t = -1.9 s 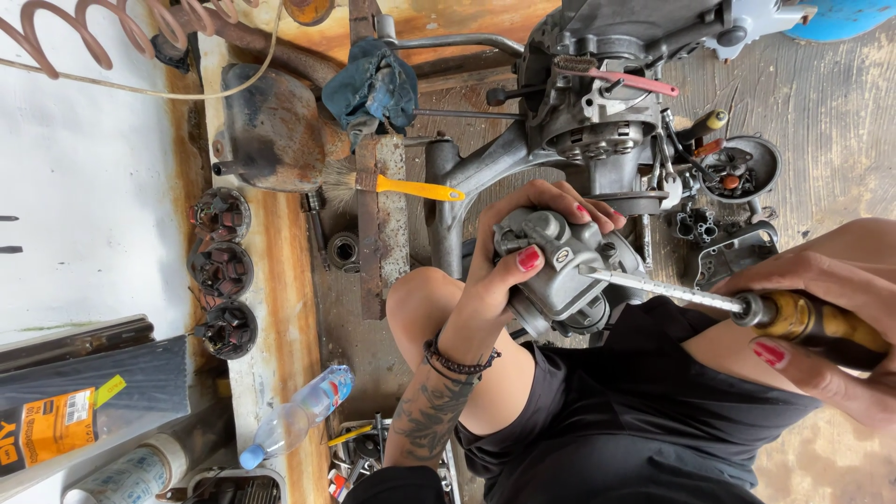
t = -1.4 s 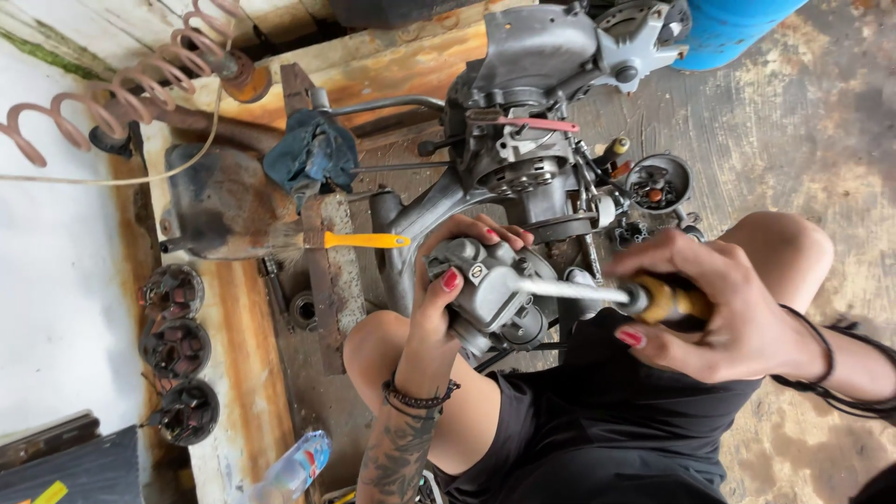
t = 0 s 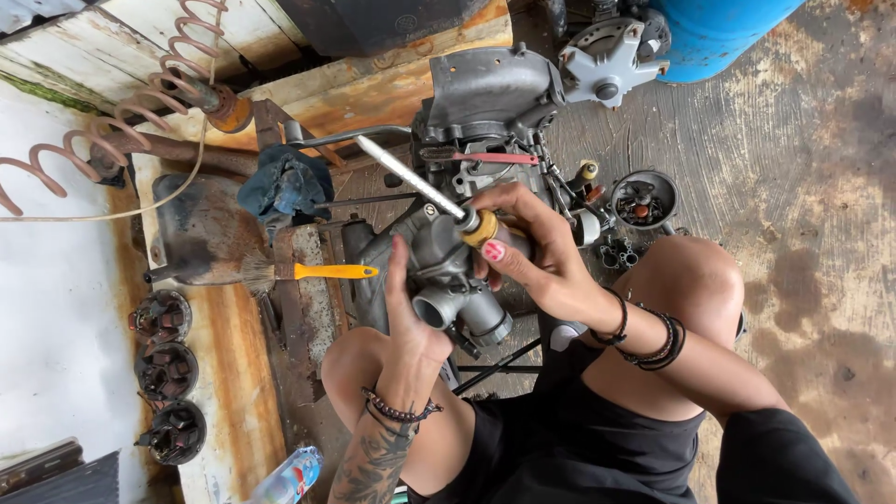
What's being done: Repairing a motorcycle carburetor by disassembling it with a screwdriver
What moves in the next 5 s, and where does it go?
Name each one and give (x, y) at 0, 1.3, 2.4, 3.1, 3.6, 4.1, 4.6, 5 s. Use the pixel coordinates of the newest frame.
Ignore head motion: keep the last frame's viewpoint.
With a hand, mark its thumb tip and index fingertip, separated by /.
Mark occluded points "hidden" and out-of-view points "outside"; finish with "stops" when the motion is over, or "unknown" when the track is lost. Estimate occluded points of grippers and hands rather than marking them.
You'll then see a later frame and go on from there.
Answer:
grey metal carburetor: (445, 274) (436, 290) (449, 284) (404, 301) (376, 325) (367, 346) stops
screwdriver with yellow and black handle: (469, 221) (515, 276) (499, 266) (530, 297) (540, 327) (552, 371) (557, 384) (558, 381)
left hand: (396, 231)/(455, 231) (357, 250)/(442, 223) (400, 263)/(442, 220) (372, 320)/(402, 244) (365, 339)/(376, 271) (365, 366)/(368, 293) (372, 374)/(372, 301) (368, 370)/(376, 298)
right hand: (489, 248)/(471, 211) (521, 293)/(505, 272) (478, 307)/(498, 267) (544, 325)/(519, 284) (550, 359)/(543, 314) (569, 407)/(541, 338) (577, 423)/(546, 358) (575, 416)/(542, 353)

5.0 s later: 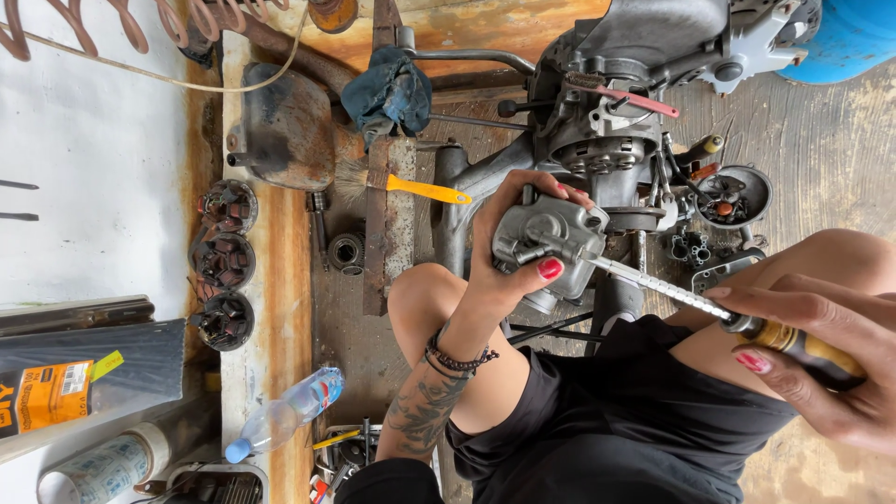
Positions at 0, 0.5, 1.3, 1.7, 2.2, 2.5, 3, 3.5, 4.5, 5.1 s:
screwdriver with yellow and black handle: (734, 321) (735, 325) (750, 328) (759, 335) (749, 343) (750, 350) (761, 338) (755, 303) (781, 332) (785, 340)
left hand: (556, 260)/(556, 195) (545, 263)/(544, 196) (558, 264)/(553, 199) (574, 281)/(559, 211) (571, 281)/(557, 221) (575, 284)/(557, 221) (578, 269)/(560, 215) (564, 250)/(567, 201) (553, 254)/(564, 203) (578, 260)/(561, 204)
right hand: (748, 358)/(718, 290) (748, 363)/(716, 292) (765, 365)/(734, 302) (820, 340)/(786, 347) (762, 374)/(751, 388) (760, 384)/(747, 381) (754, 362)/(758, 356) (761, 349)/(748, 288) (770, 367)/(780, 312) (759, 371)/(786, 347)

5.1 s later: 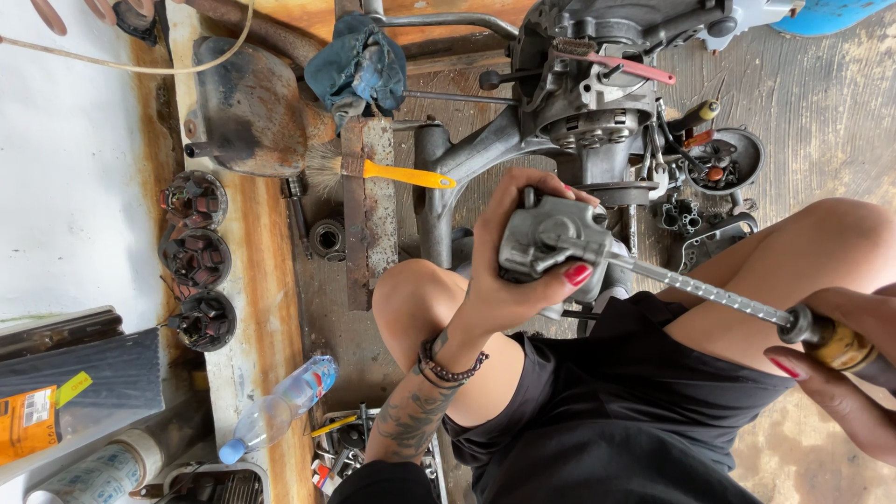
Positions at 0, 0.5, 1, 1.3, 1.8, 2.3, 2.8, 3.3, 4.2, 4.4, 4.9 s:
grey metal carburetor: (556, 249) (563, 247) (581, 246) (580, 246) (578, 258) (570, 259) (569, 272) (566, 277) (561, 264) (559, 264) (571, 264)
screwdriver with yellow and black handle: (791, 322) (771, 294) (774, 308) (750, 309) (764, 310) (773, 318) (782, 338) (785, 347) (784, 333) (765, 329) (762, 322)
left hand: (580, 260)/(560, 198) (589, 260)/(570, 207) (614, 266)/(587, 206) (620, 274)/(587, 216) (599, 268)/(596, 213) (590, 266)/(583, 213) (575, 277)/(596, 222) (574, 282)/(602, 242) (587, 273)/(585, 229) (590, 272)/(579, 237) (600, 270)/(592, 241)
right hand: (764, 355)/(792, 328) (773, 321)/(762, 303) (755, 334)/(779, 316) (747, 339)/(744, 315) (733, 342)/(774, 329) (749, 346)/(795, 321) (750, 360)/(802, 333) (755, 373)/(802, 348) (753, 363)/(792, 336) (742, 352)/(774, 352) (741, 343)/(775, 330)

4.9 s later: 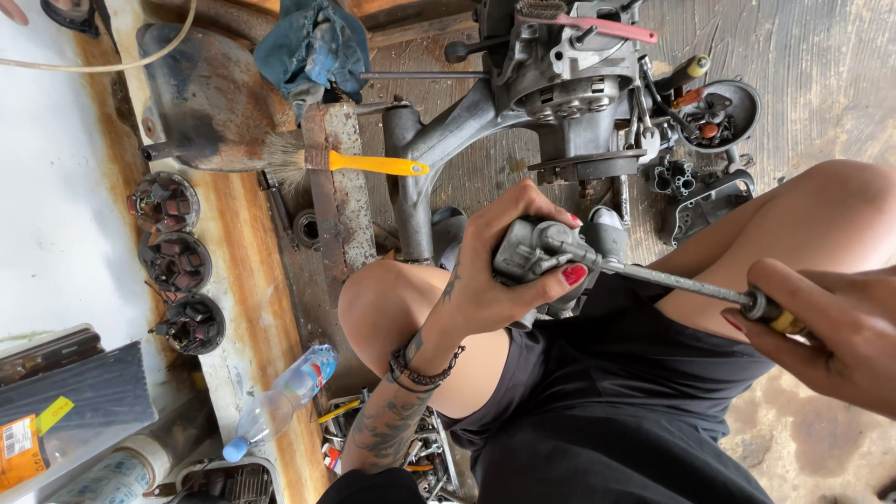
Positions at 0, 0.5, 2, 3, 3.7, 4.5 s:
grey metal carburetor: (543, 262) (518, 248) (512, 233) (535, 276) (560, 239) (594, 150)
screwdriver with yellow and black handle: (753, 301) (738, 266) (706, 202) (826, 157) (687, 108) (671, 110)
left hand: (574, 267)/(564, 235) (554, 240)/(534, 213) (541, 207)/(521, 200) (505, 254)/(550, 223) (525, 213)/(577, 183) (594, 129)/(586, 88)
right hand: (731, 325)/(767, 309) (742, 287)/(754, 251) (773, 204)/(718, 168) (772, 176)/(820, 152) (647, 150)/(661, 136) (634, 234)/(643, 97)

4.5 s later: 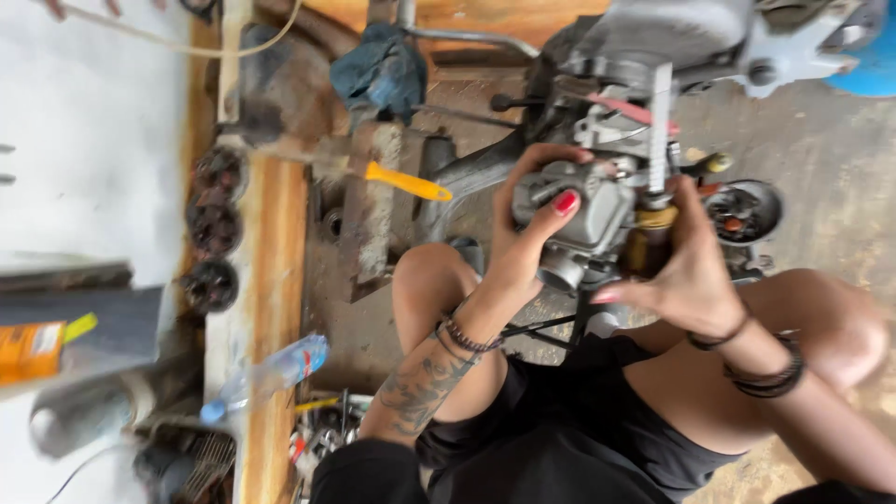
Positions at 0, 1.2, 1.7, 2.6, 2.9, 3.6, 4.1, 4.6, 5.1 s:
grey metal carburetor: (577, 217) (735, 223) (717, 218) (743, 247) (712, 252) (663, 231) (627, 189) (613, 188) (606, 187)
screwdriver with yellow and black handle: (655, 199) (644, 170) (618, 179) (656, 189) (700, 166) (773, 244) (850, 204) (750, 195) (707, 202)
left hand: (568, 199)/(573, 165) (687, 284)/(669, 170) (691, 279)/(673, 180) (683, 312)/(682, 210) (672, 308)/(674, 188) (692, 306)/(644, 166) (605, 223)/(587, 176) (579, 210)/(566, 181) (576, 211)/(559, 179)
right hand: (602, 298)/(637, 182) (762, 269)/(705, 160) (734, 275)/(716, 194) (727, 319)/(742, 194) (706, 329)/(734, 202) (662, 300)/(746, 232) (774, 258)/(832, 194) (708, 236)/(730, 190) (667, 258)/(688, 202)

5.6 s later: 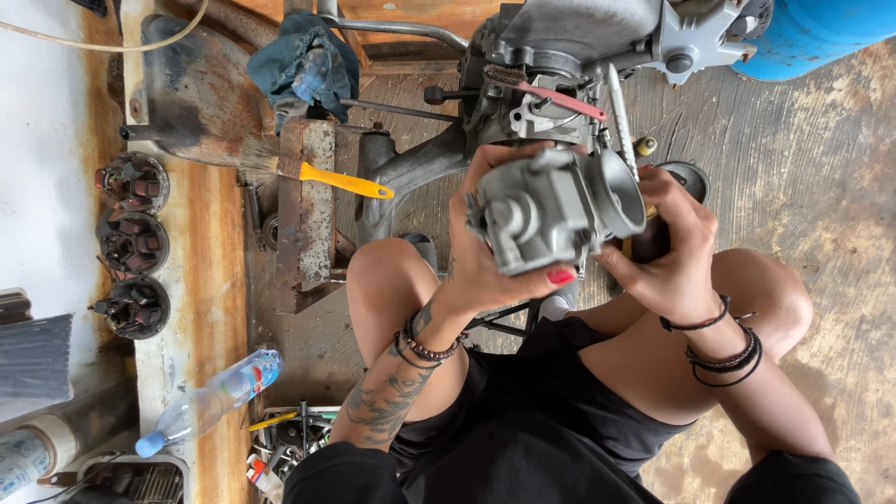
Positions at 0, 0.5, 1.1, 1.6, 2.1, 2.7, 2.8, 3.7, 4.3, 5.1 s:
grey metal carburetor: (553, 210) (618, 286) (621, 281) (601, 252) (509, 174) (539, 177) (540, 179) (562, 193) (533, 163) (449, 184)
screwdriver with yellow and black handle: (634, 179) (651, 188) (604, 172) (611, 182) (626, 214) (638, 213) (639, 214) (641, 205) (650, 197) (642, 147)
left hand: (566, 269)/(531, 152) (619, 369)/(633, 255) (626, 357)/(623, 199) (632, 327)/(602, 188) (407, 164)/(477, 122) (451, 140)/(542, 132) (463, 143)/(553, 135) (493, 166)/(564, 191) (440, 183)/(485, 138) (347, 243)/(368, 167)
right hand: (597, 243)/(628, 206) (632, 208)/(624, 196) (636, 179)/(610, 202) (607, 208)/(612, 224) (577, 267)/(599, 220) (580, 288)/(596, 215) (584, 290)/(596, 219) (578, 293)/(611, 202) (585, 251)/(630, 202) (649, 174)/(657, 150)

